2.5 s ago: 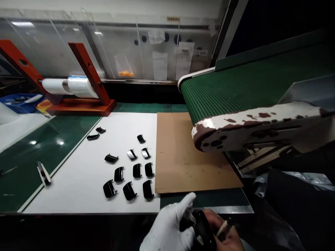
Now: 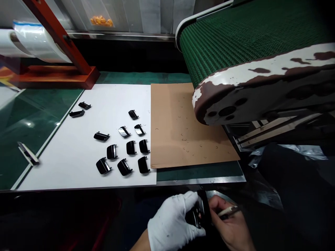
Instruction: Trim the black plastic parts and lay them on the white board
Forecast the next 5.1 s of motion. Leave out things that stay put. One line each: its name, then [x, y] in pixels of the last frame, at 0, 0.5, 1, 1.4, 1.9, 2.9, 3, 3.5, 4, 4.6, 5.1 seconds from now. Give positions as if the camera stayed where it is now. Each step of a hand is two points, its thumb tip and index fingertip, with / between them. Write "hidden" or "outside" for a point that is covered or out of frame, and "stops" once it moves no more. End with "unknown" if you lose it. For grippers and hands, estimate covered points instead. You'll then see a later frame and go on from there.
glossy black plastic part: [192, 217] [187, 208] [182, 200] [179, 150] stops
glossy black plastic part: [205, 209] [181, 220] [233, 192] [223, 196] [208, 195] [199, 214] [195, 205] [197, 212] [195, 196] [197, 184] [196, 179]
black plastic runner: [215, 196] [220, 199] [223, 201] [241, 190] [222, 191] [206, 197] [204, 197] [279, 189] hidden hidden hidden
cream-handled trimming knife: [228, 211] [199, 219] [242, 200] [244, 194] [234, 189] [219, 197] [224, 195] [301, 205] [250, 210] [226, 198] [208, 201]
left hand: [207, 232]/[206, 214] [203, 250]/[202, 229] [194, 211]/[191, 181] [184, 157]/[185, 144] [221, 216]/[211, 166] [202, 221]/[201, 195] [197, 210]/[199, 189] [199, 219]/[205, 188] [202, 208]/[197, 173] [207, 203]/[190, 163] [201, 196]/[186, 160]
right hand: [203, 210]/[208, 218] [188, 221]/[190, 229] [227, 198]/[226, 200] [229, 191]/[226, 189] [218, 188]/[213, 189] [206, 200]/[197, 207] [203, 195]/[198, 199] [273, 187]/[281, 187] [222, 200]/[217, 197] [209, 190]/[205, 194] [207, 188]/[201, 190]

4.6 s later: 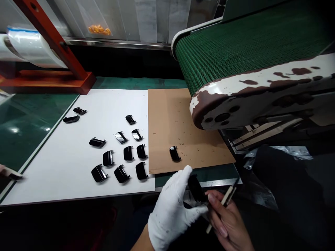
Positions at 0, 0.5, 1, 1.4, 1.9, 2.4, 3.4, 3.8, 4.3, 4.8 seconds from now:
glossy black plastic part: [196, 188] [195, 183] [195, 185] [195, 189] [190, 192] [187, 198] [193, 207] [197, 218] stops
cream-handled trimming knife: [225, 201] [208, 205] [222, 201] [229, 207] [222, 207] [222, 213] [207, 199] [210, 200] [205, 206] [204, 204]
left hand: [207, 208]/[189, 168] [201, 200]/[185, 164] [205, 206]/[185, 167] [209, 213]/[195, 174] [195, 202]/[187, 171] [196, 211]/[188, 171] [216, 235]/[194, 175] outside/[199, 182] outside/[198, 184] outside/[200, 185]
right hand: [208, 194]/[204, 198] [206, 192]/[201, 195] [205, 194]/[201, 196] [202, 200]/[201, 199] [197, 203]/[196, 203] [196, 207]/[195, 209] [206, 244]/[205, 205] outside/[210, 210] outside/[208, 214] outside/[209, 215]

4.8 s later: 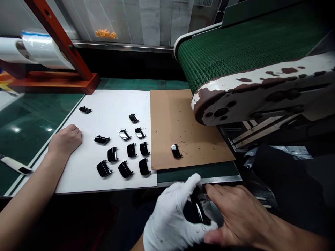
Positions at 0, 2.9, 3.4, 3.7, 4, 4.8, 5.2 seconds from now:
glossy black plastic part: [176, 151] [176, 151] [177, 150] [179, 152] [189, 172] [186, 192] [186, 195]
glossy black plastic part: [198, 208] hidden [119, 121] stops
cream-handled trimming knife: [204, 194] hidden hidden hidden [220, 192] [215, 207] [208, 188]

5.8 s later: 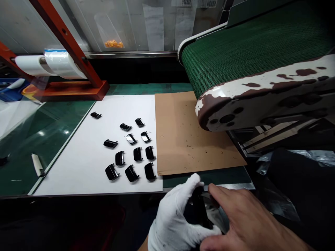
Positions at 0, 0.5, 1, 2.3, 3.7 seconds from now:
glossy black plastic part: [198, 208] [197, 209] [197, 209] [193, 204] [192, 199]
left hand: [221, 242]/[195, 178] [224, 242]/[198, 177] [221, 234]/[198, 180] [218, 229]/[194, 171] [219, 225]/[189, 167]
right hand: [199, 248]/[211, 209] [201, 244]/[208, 208] [206, 246]/[206, 206] [201, 250]/[208, 206] [221, 243]/[214, 217]

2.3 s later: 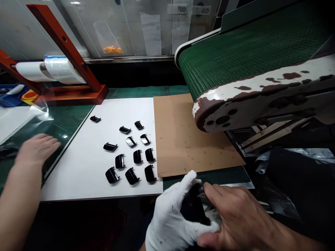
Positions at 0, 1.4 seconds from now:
right hand: [202, 248]/[208, 206] [220, 240]/[214, 216]

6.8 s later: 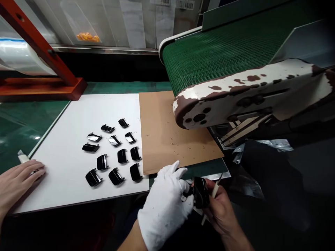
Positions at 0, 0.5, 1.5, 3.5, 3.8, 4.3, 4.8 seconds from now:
cream-handled trimming knife: [213, 195] [207, 194] [206, 201] hidden [222, 205] [231, 209] [226, 199]
glossy black plastic part: hidden hidden [183, 195] [194, 208] [189, 215] [184, 202] [171, 160]
glossy black plastic part: [201, 192] [199, 194] [212, 189] [219, 193] [213, 205] [220, 208] [202, 190]
black plastic runner: [189, 190] [187, 192] [196, 189] [205, 197] [199, 206] [204, 209] [218, 196]
left hand: [190, 193]/[190, 192] [187, 194]/[188, 192] [194, 212]/[187, 164] [215, 218]/[202, 181] [206, 230]/[205, 201] [196, 209]/[193, 185] [177, 170]/[172, 150]
right hand: [198, 192]/[195, 187] [191, 195]/[189, 188] [203, 188]/[199, 188] [206, 195]/[194, 203] [205, 209]/[210, 216] [211, 207]/[214, 218] [213, 191]/[208, 198]

